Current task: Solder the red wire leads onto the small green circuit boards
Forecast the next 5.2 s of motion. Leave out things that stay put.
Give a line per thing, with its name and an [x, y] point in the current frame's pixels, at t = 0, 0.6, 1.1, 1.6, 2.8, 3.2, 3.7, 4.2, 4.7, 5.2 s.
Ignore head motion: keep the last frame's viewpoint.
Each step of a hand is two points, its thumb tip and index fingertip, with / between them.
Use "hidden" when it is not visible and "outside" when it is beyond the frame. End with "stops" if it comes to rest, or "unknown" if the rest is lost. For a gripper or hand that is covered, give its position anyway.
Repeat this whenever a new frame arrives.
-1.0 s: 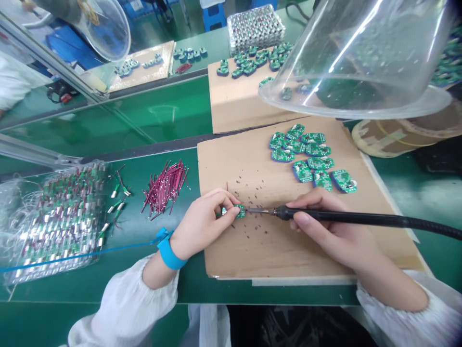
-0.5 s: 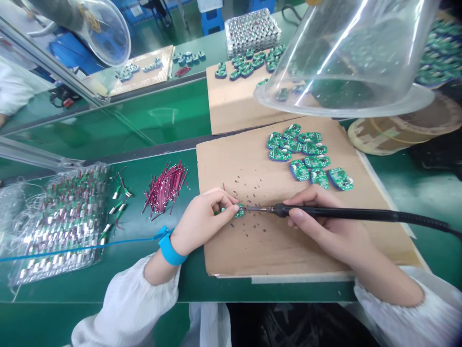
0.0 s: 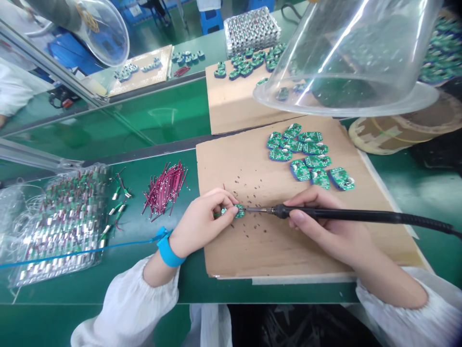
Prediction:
black soldering iron: [326, 214] [325, 215] [324, 214] [365, 201] [330, 219] [328, 219] [335, 217] [332, 218] stops
right hand: [289, 213]/[288, 208] [289, 215]/[288, 208] [288, 216]/[288, 208] [331, 193]/[334, 189] [293, 218]/[292, 213] [291, 217]/[290, 213] [298, 215]/[298, 214] [295, 216]/[294, 214] stops

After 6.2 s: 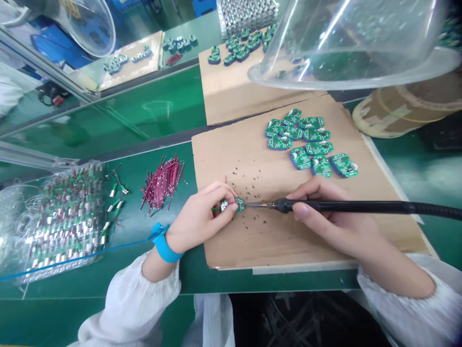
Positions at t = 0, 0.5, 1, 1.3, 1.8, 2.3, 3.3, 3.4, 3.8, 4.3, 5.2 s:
black soldering iron: [329, 205] [329, 206] [328, 206] [328, 205] [326, 206] [371, 198] [341, 208] [344, 207] [296, 219] [290, 226] [330, 208]
small green circuit board: [239, 204] [239, 205] [239, 205] [239, 205] [238, 205] [240, 203] [240, 205] [240, 205] [255, 213] [251, 215] [237, 206]
left hand: [233, 206]/[233, 210] [234, 206]/[233, 210] [234, 206]/[232, 211] [234, 206]/[233, 210] [234, 206]/[233, 210] [234, 206]/[232, 210] [234, 203]/[234, 208] [236, 205]/[236, 206] [252, 220]/[252, 214] [249, 220]/[247, 216] [230, 198]/[230, 201]
right hand: [291, 206]/[291, 202] [291, 207]/[291, 202] [290, 208]/[290, 203] [290, 207]/[291, 203] [290, 207]/[291, 203] [339, 192]/[341, 184] [305, 206]/[305, 200] [308, 203]/[306, 196] [263, 216]/[262, 211] [262, 214]/[258, 220] [290, 199]/[289, 190]

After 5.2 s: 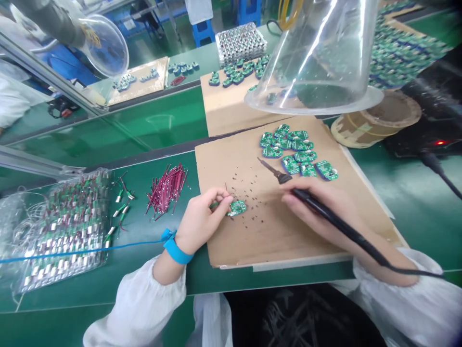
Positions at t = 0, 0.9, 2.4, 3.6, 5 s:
left hand: [231, 200]/[231, 203] [235, 208]/[235, 211] [233, 206]/[235, 207] [236, 209]/[236, 213] [237, 212]/[237, 215]

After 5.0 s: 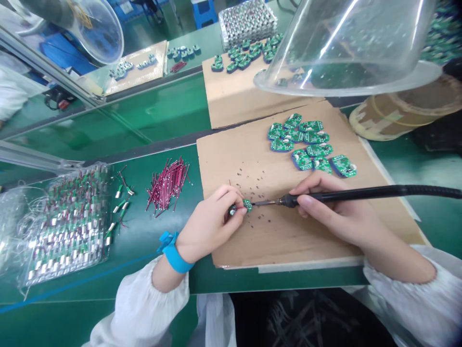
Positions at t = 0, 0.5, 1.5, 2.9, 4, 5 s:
black soldering iron: [332, 196] [349, 190] [358, 196] [344, 200] [341, 201] [334, 203]
right hand: [297, 198]/[296, 198] [318, 184]/[316, 183] [327, 190]/[324, 193] [308, 199]/[306, 199] [303, 200]/[303, 202] [297, 203]/[297, 201]

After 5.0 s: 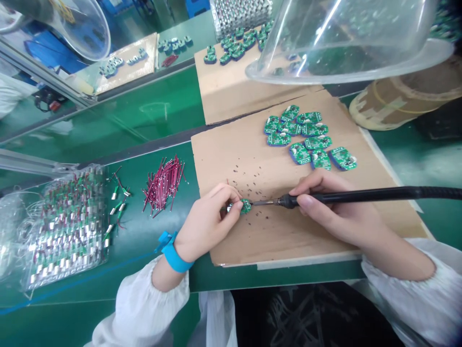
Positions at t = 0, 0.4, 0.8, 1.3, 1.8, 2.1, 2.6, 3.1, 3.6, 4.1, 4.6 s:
black soldering iron: [333, 198] [329, 197] [329, 198] [328, 197] [327, 197] [327, 197] [328, 198] [349, 194] [336, 201] stops
right hand: [295, 199]/[294, 197] [294, 200]/[294, 197] [293, 200]/[294, 197] [292, 199]/[293, 196] [291, 201]/[293, 197] [292, 200]/[293, 196] [294, 200]/[295, 197] [319, 189]/[316, 191] [301, 202]/[301, 203] stops

